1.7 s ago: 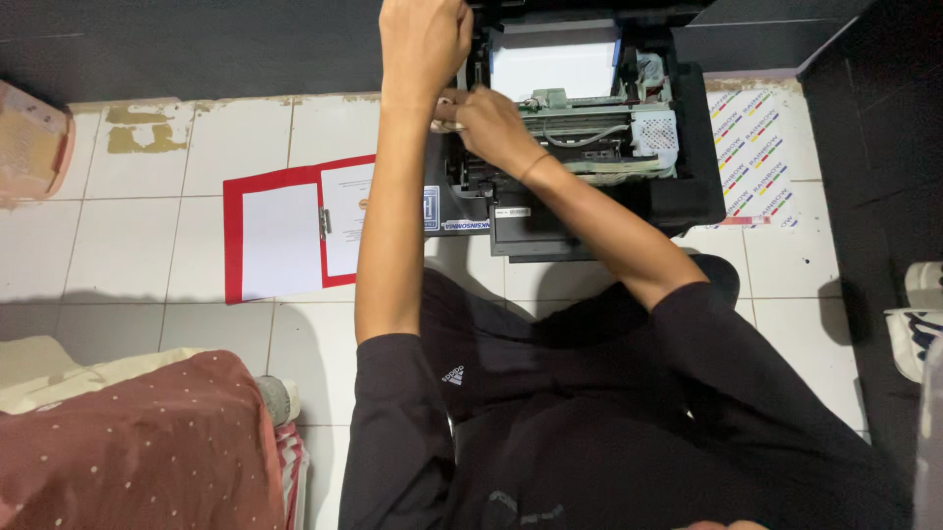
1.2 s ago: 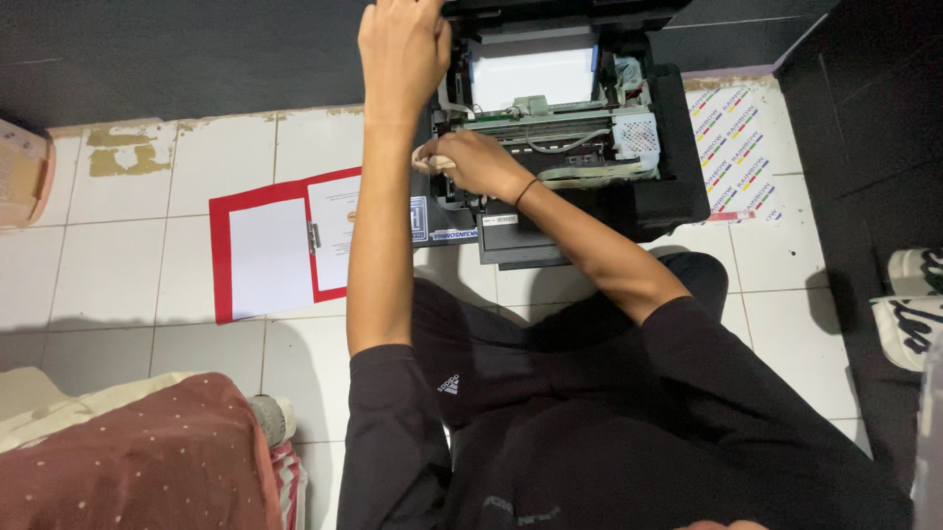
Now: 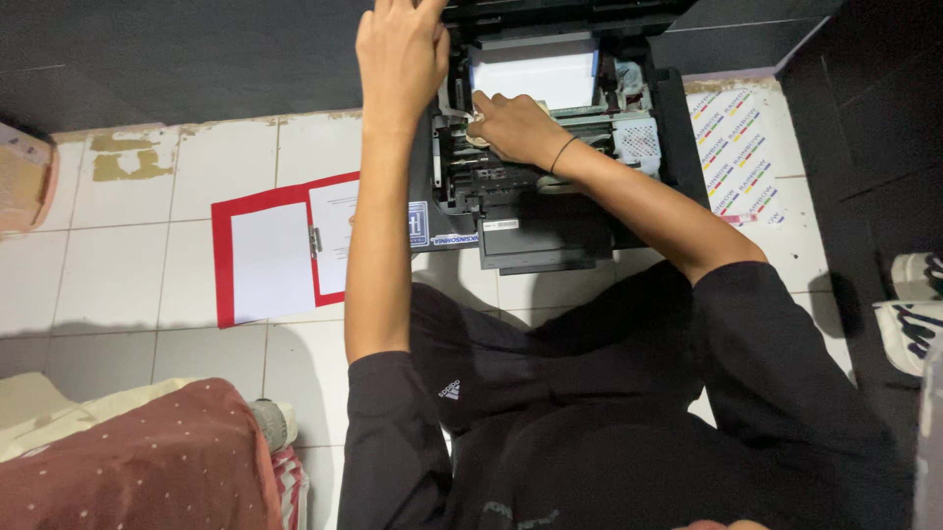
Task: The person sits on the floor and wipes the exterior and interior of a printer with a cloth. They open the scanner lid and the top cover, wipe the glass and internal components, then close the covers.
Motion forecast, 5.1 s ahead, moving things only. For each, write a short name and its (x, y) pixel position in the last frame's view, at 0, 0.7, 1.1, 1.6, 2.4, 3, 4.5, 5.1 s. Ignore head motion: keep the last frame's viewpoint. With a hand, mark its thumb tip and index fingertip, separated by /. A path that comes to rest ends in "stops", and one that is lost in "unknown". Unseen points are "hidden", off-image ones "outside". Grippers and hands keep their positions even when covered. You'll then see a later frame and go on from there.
beige cleaning cloth: (477, 132) (563, 128) (631, 94) (572, 126) (640, 112) (665, 131) (630, 67) (657, 93)
black printer top cover: (560, 13) (557, 9) (558, 2) outside outside stops
right hand: (486, 136)/(477, 134) (572, 134)/(552, 121) (635, 89)/(605, 56) (584, 122)/(570, 119) (652, 124)/(628, 108) (671, 132)/(644, 115) (646, 74)/(631, 61) (668, 96)/(653, 79)

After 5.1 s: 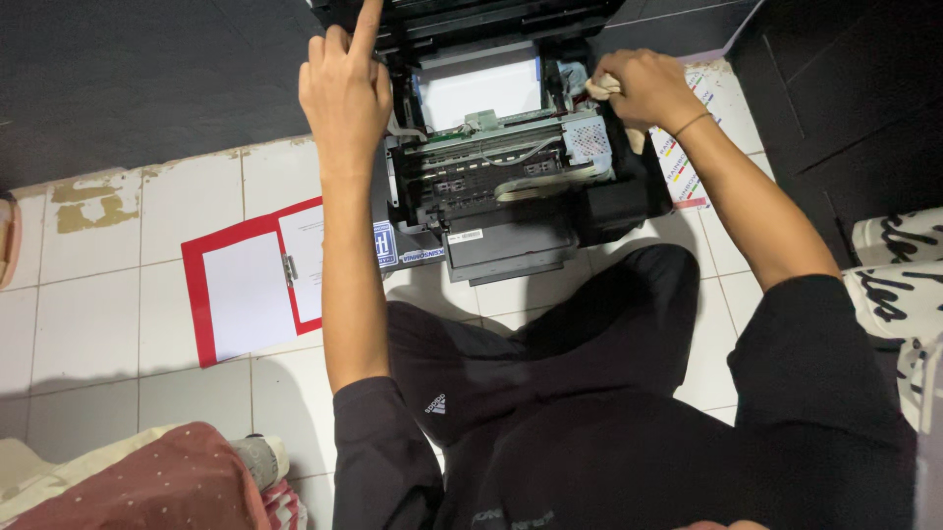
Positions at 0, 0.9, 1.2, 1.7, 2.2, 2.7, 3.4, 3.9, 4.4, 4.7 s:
beige cleaning cloth: (606, 90) (633, 102) (583, 109) (495, 25) (479, 40) (549, 20) (593, 88) (625, 145) (622, 157) (656, 154)
black printer top cover: (474, 18) (481, 24) (477, 19) outside outside outside outside outside outside outside
left hand: (362, 62)/outside (372, 61)/outside (378, 63)/outside (379, 68)/outside (410, 79)/(409, 5) (426, 84)/(413, 7) stops
right hand: (617, 92)/(600, 77) (634, 69)/(647, 46) (615, 80)/(639, 69) (483, 20)/outside (479, 26)/outside outside (645, 29)/(633, 21) (665, 108)/(664, 109) (624, 142)/(616, 138) (699, 111)/(691, 101)

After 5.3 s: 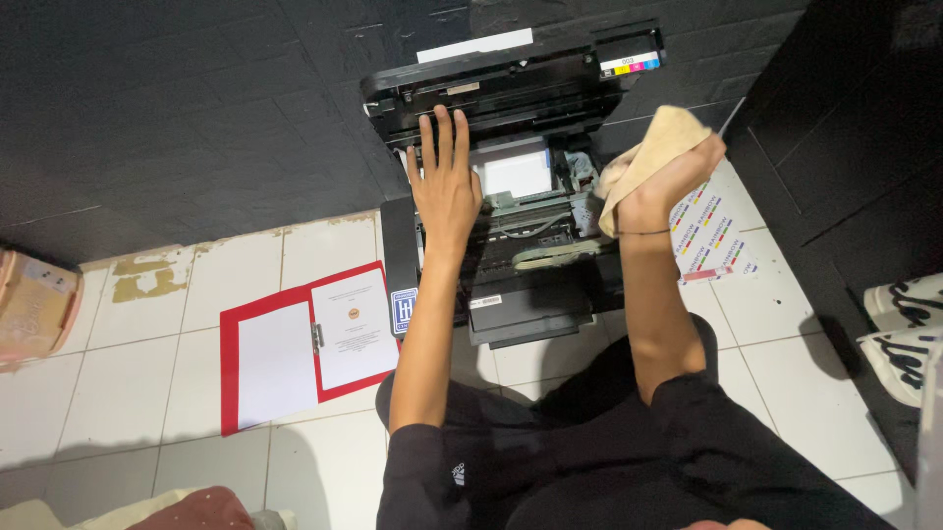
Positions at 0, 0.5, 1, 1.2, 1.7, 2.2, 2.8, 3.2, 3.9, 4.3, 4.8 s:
beige cleaning cloth: (650, 156) (594, 165) (567, 101) (565, 103) (532, 92) (574, 163) (568, 162) (558, 193) (560, 164) (550, 173) (541, 181)
right hand: (709, 129)/(668, 147) (606, 154)/(608, 139) (572, 91)/(574, 67) (568, 95)/(576, 67) (530, 104)/(517, 78) (581, 86)/(574, 64) (580, 92)/(570, 66) (551, 94)/(539, 75) (573, 83)/(568, 64) (551, 85)/(548, 69) (523, 94)/(513, 73)

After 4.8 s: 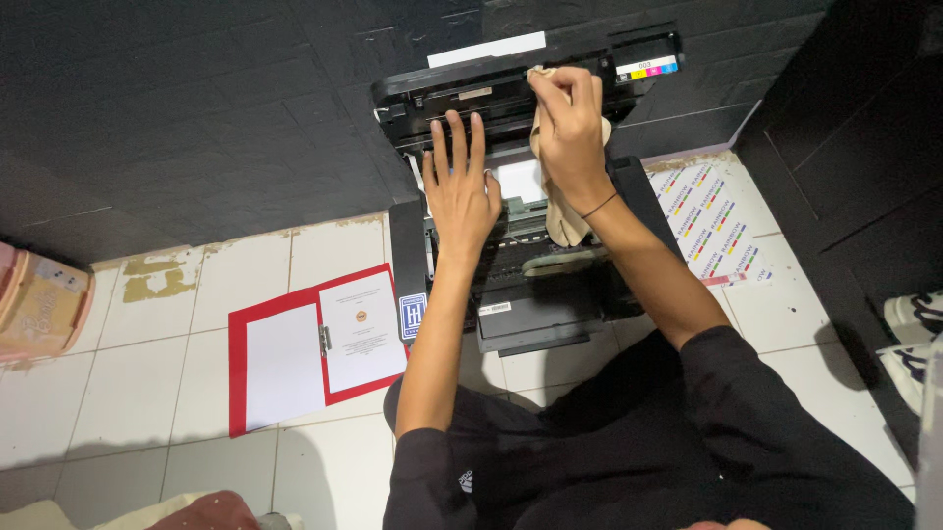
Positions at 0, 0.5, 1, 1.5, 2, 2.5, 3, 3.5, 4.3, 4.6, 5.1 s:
beige cleaning cloth: (557, 184) (573, 172) (572, 155) (511, 211) (530, 203) (553, 178) (722, 167) (746, 174) (696, 192) (648, 216) (600, 234)
black printer top cover: (510, 94) (513, 94) (511, 94) (513, 94) (513, 94) (513, 94) (509, 104) (517, 107) (510, 109) (512, 115) (506, 122)
left hand: (484, 175)/(475, 116) (477, 175)/(474, 115) (474, 176)/(471, 114) (498, 171)/(473, 131) (475, 176)/(473, 113) (473, 175)/(473, 114) (444, 180)/(465, 127) stops
right hand: (540, 95)/(530, 74) (587, 86)/(581, 64) (594, 84)/(583, 73) (465, 123)/(451, 95) (518, 101)/(501, 79) (561, 86)/(543, 78) (814, 66)/(798, 74) (844, 97)/(833, 86) (744, 124)/(736, 113) (677, 170)/(667, 165) (534, 258)/(520, 249)

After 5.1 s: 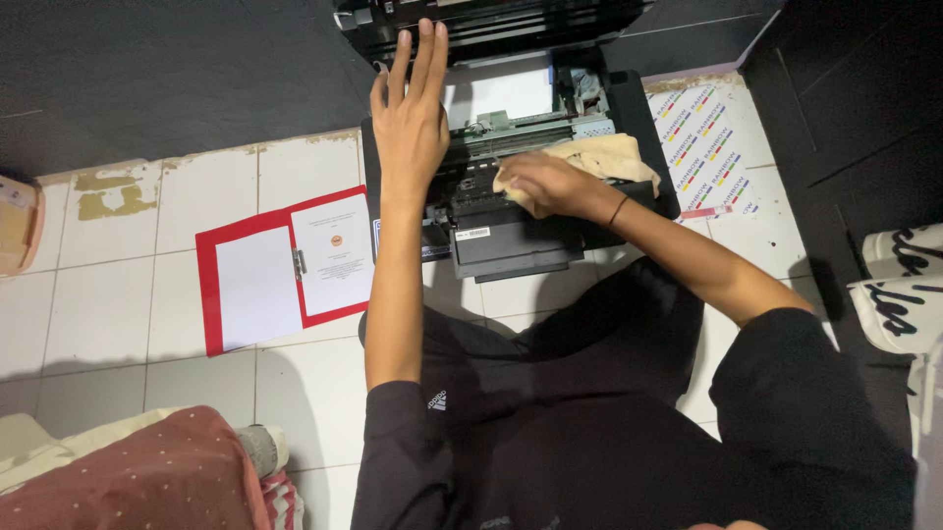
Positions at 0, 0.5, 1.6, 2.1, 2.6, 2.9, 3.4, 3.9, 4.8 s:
beige cleaning cloth: (589, 162) (601, 161) (612, 135) (513, 236) (484, 215) (503, 220) (531, 221) (542, 226) (506, 234)
black printer top cover: (489, 21) (491, 29) (495, 45) (497, 40) (502, 24) (502, 25) (503, 1) stops
right hand: (517, 187)/(502, 177) (543, 188)/(514, 185) (645, 107)/(649, 76) (491, 253)/(490, 221) (483, 223)/(471, 196) (474, 228)/(461, 211) (521, 239)/(520, 207) (542, 233)/(546, 213) (501, 243)/(499, 216)

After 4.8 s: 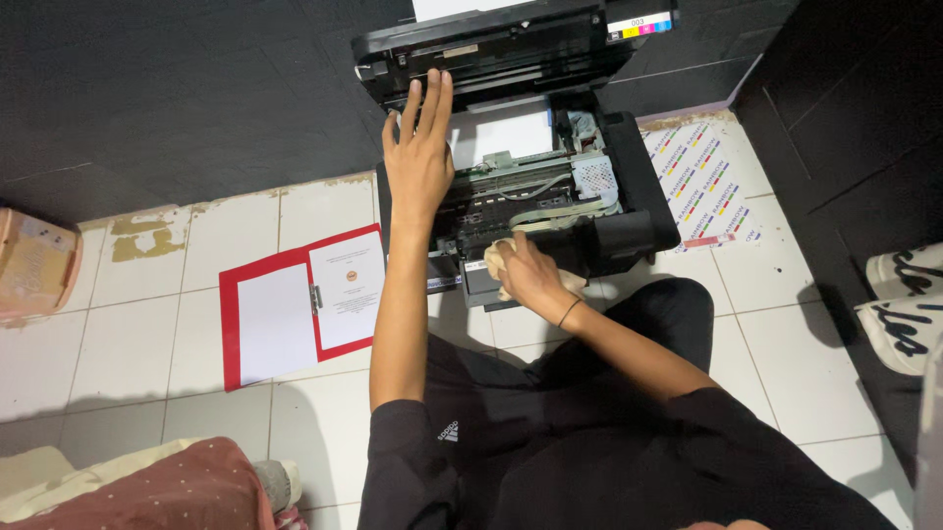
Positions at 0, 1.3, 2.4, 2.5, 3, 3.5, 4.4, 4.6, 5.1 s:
beige cleaning cloth: (508, 262) (511, 273) (461, 200) (457, 203) (497, 175) (543, 179) (547, 163) (521, 164) (541, 179)
left hand: (429, 138)/(446, 78) (424, 139)/(445, 80) (402, 130)/(438, 81) stops
right hand: (503, 271)/(501, 245) (493, 268)/(491, 246) (454, 202)/(442, 176) (450, 202)/(437, 183) (496, 160)/(485, 152) (535, 174)/(510, 171) (531, 153)/(513, 145) (507, 153)/(495, 142) (523, 172)/(505, 166)

